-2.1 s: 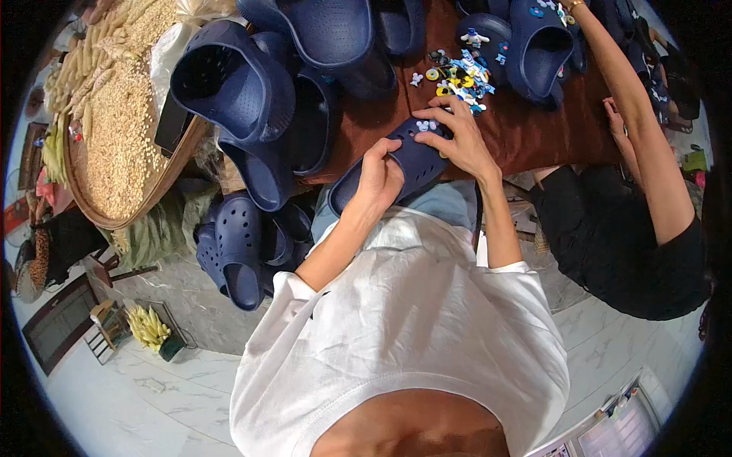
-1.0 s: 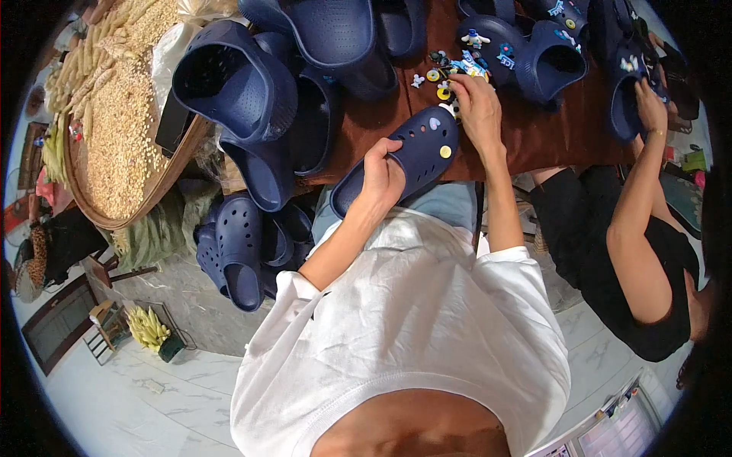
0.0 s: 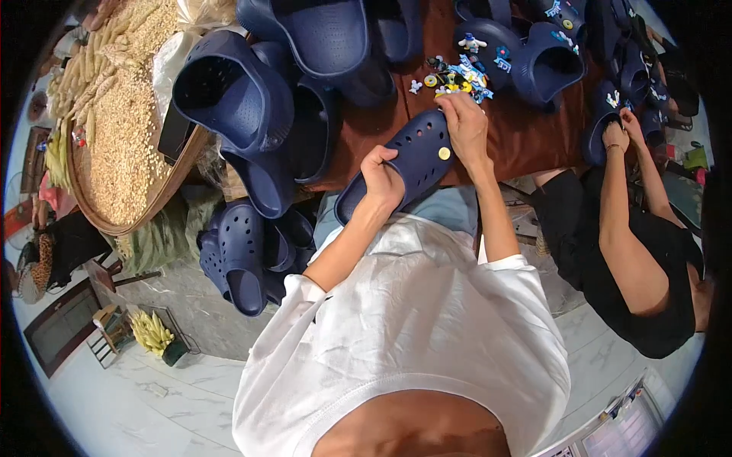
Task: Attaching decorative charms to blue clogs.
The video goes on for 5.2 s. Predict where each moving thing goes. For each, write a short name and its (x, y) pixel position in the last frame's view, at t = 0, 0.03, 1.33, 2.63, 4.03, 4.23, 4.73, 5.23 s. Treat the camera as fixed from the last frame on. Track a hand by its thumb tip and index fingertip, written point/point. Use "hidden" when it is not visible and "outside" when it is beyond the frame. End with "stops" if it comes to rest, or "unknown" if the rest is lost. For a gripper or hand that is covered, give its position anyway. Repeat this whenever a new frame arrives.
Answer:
navy clog with yellow sticker: (407, 163) (407, 164) (389, 159) (385, 167) (223, 206) (216, 206) (229, 219) (229, 219)
navy blue clog: (234, 91) (234, 91) (234, 91) (234, 91) (234, 91) (234, 91) (234, 91) (211, 97)
left hand: (391, 152)/(411, 139) (391, 151)/(411, 139) (399, 164)/(396, 152) (431, 214)/(423, 186) (248, 194)/(239, 198) (245, 200)/(234, 202) (278, 133)/(228, 108) (287, 154)/(265, 135)
right hand: (441, 102)/(440, 99) (444, 101)/(442, 98) (419, 81)/(421, 62) (402, 206)/(429, 163) (373, 224)/(360, 215) (373, 221)/(361, 213) (374, 199)/(363, 193) (406, 191)/(400, 184)

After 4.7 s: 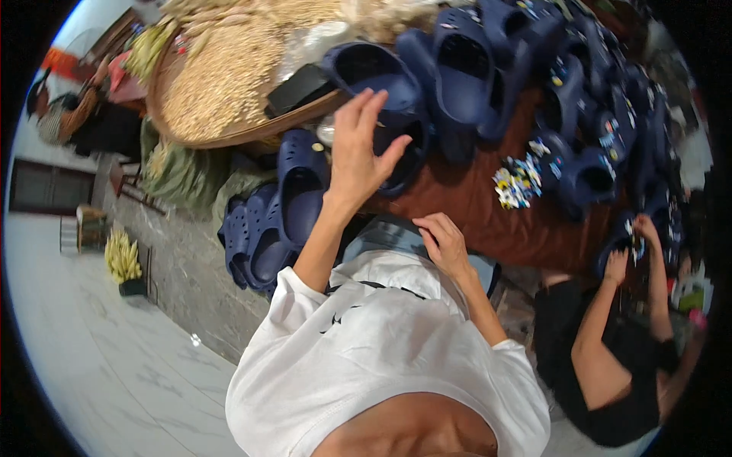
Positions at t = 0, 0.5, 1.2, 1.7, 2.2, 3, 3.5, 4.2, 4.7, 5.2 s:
navy blue clog: (375, 78) (376, 81) (471, 217) (461, 213) stops
white bunny charm: hidden hidden hidden hidden hidden (509, 195) (491, 198) stops
left hand: (400, 136)/(381, 97) (406, 151)/(405, 128) (427, 280)/(444, 279) (411, 273)/(431, 263) (462, 229)/(468, 211) (470, 211)/(474, 208) (470, 219)/(476, 209) (466, 222)/(474, 210) (467, 221)/(476, 209) (463, 226)/(474, 216)
right hand: (424, 232)/(420, 222) (450, 238)/(448, 231) (484, 237)/(485, 225) (475, 226)/(490, 211) (502, 205)/(512, 194) (514, 196)/(514, 190) (496, 197)/(494, 190) (492, 196)/(493, 192) (491, 198)/(497, 184) (487, 199)/(493, 180)

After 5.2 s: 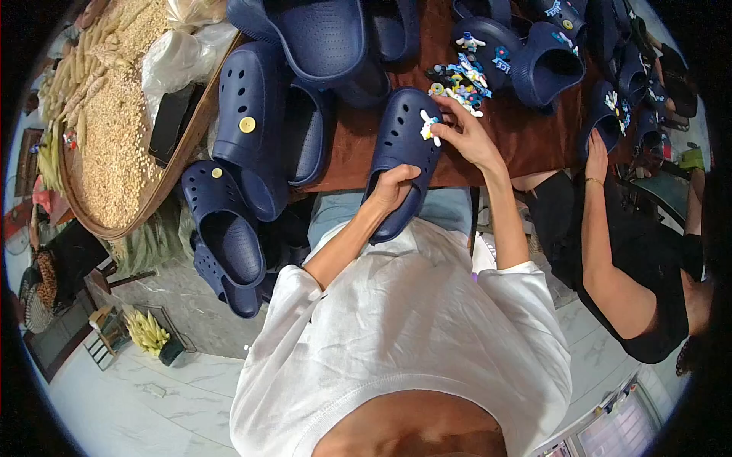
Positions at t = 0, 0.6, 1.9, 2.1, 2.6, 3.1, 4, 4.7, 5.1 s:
small yellow charm: hidden (453, 122) (435, 147) stops
round blue and red charm: hidden hidden hidden hidden hidden hidden (453, 136) (430, 154) (428, 154)
left hand: (412, 171)/(422, 150) (417, 151)/(418, 141) (412, 147)/(420, 143) (414, 149)/(420, 142) (416, 161)/(423, 152) (414, 148)/(419, 144) stops
right hand: (428, 128)/(428, 101) (465, 129)/(463, 120) (441, 153)/(441, 145) (440, 151)/(439, 144) (434, 151)/(437, 146) (449, 158)/(444, 146) (456, 142)/(455, 136) (435, 170)/(433, 157) (433, 172)/(431, 154)

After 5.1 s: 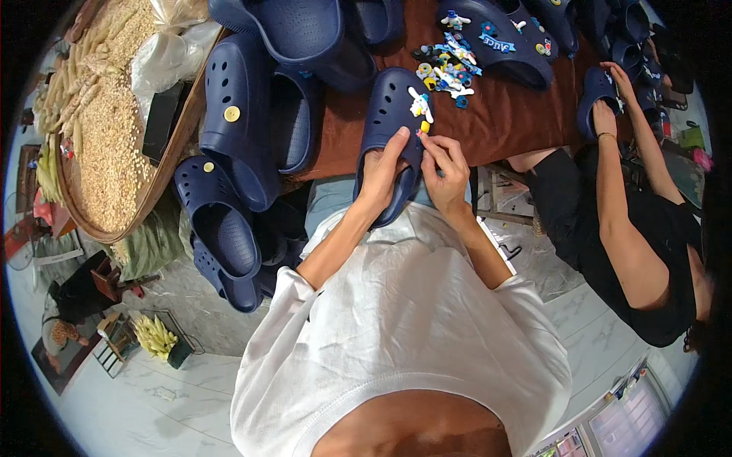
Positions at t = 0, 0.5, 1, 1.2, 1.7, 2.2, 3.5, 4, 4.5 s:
left hand: (402, 131)/(406, 128) (412, 146)/(412, 138) (413, 146)/(411, 136) (414, 146)/(410, 136) (414, 148)/(409, 136) (414, 148)/(408, 134) (411, 146)/(411, 137) (409, 152)/(415, 148) (408, 155)/(414, 151)
right hand: (427, 153)/(423, 134) (450, 105)/(448, 95) (445, 95)/(451, 86) (447, 96)/(451, 89) (442, 89)/(446, 80) (433, 79)/(439, 72) (424, 145)/(420, 140) (422, 149)/(422, 147) (419, 149)/(430, 148)

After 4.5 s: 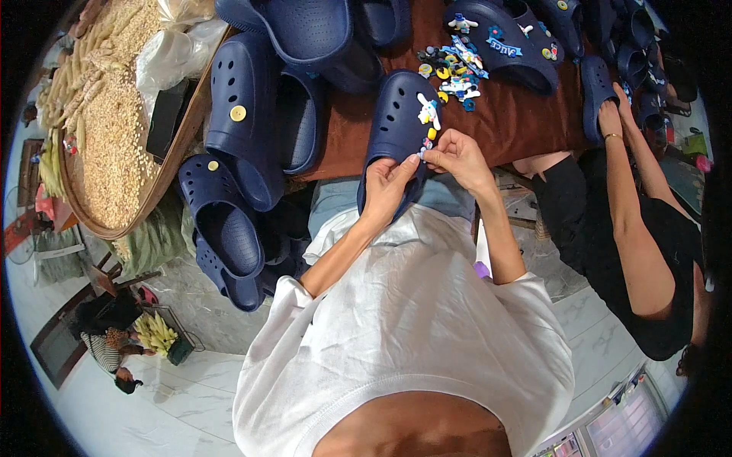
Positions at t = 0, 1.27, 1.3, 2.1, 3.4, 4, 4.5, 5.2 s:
navy blue clog: (399, 143) (399, 142) (399, 144) (392, 144) (369, 166) (360, 169) (372, 170) (373, 165)
white bunny charm: (429, 111) (426, 110) (426, 112) (420, 120) (421, 150) (415, 154) (420, 157) (416, 149)
small yellow charm: (431, 134) (430, 133) (429, 135) (422, 144) (412, 170) stops
round blue and red charm: (428, 144) (428, 143) (426, 145) (417, 153) (407, 180) (399, 184) (404, 186) (402, 179)
small lavender figure charm: (421, 155) (424, 154) (423, 155) (412, 163) (401, 188) (394, 192) (396, 194) (396, 188)
left hand: (414, 158)/(419, 155) (370, 132)/(396, 121) (368, 134)/(395, 123) (376, 132)/(392, 118) (390, 177)/(397, 155) (387, 180)/(397, 156) (383, 163)/(395, 146) (375, 147)/(387, 142)
right hand: (424, 153)/(436, 151) (435, 147)/(436, 142) (439, 140)/(441, 136) (429, 82)/(431, 73) (412, 127)/(406, 97) (407, 130)/(405, 102) (414, 132)/(410, 102) (422, 72)/(422, 61)

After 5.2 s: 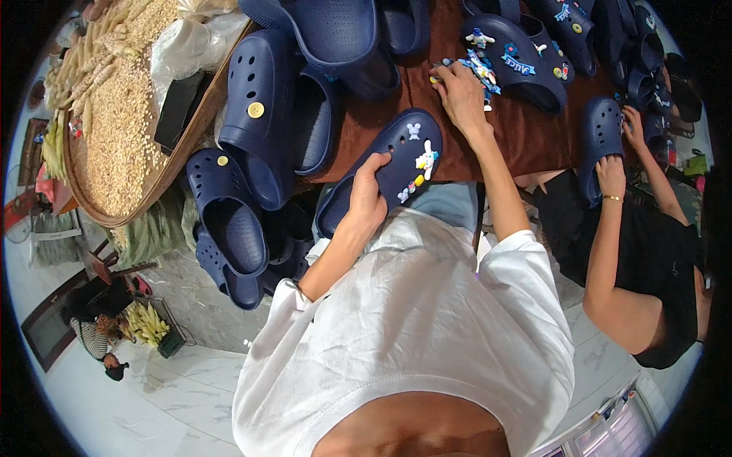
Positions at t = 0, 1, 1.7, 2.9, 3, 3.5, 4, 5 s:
navy blue clog: (383, 171) (375, 180) (372, 186) (381, 189) (383, 188) (380, 192) (386, 177) (389, 167)
white bunny charm: (427, 159) (431, 172) (427, 181) (437, 184) (437, 183) (436, 189) (433, 170) hidden
small yellow charm: (419, 181) (419, 189) (416, 194) (421, 202) (422, 201) (421, 204) (421, 189) hidden
round blue and red charm: (411, 187) (411, 194) (408, 199) (412, 205) (412, 204) (410, 208) (411, 194) hidden
small lavender figure charm: (404, 195) (403, 200) (400, 204) (402, 210) (401, 209) (400, 211) (401, 198) hidden
lavender mouse-head charm: (413, 131) hidden hidden hidden (434, 154) (436, 152) (426, 138) (433, 130)
yellow ring charm: (435, 78) (416, 143) (415, 146) (424, 151) (423, 150) (420, 155) (412, 140) (417, 136)
left hand: (387, 154)/(398, 150) (398, 156)/(407, 152) (396, 158)/(407, 156) (401, 161)/(412, 160) (401, 160)/(413, 159) (398, 161)/(412, 162) (392, 159)/(402, 154) (394, 155)/(406, 151)
right hand: (436, 83)/(437, 72) (420, 151)/(419, 133) (416, 153)/(420, 139) (428, 153)/(423, 138) (431, 149)/(425, 136) (421, 162)/(416, 147) (440, 102)/(441, 94) (418, 148)/(420, 143)

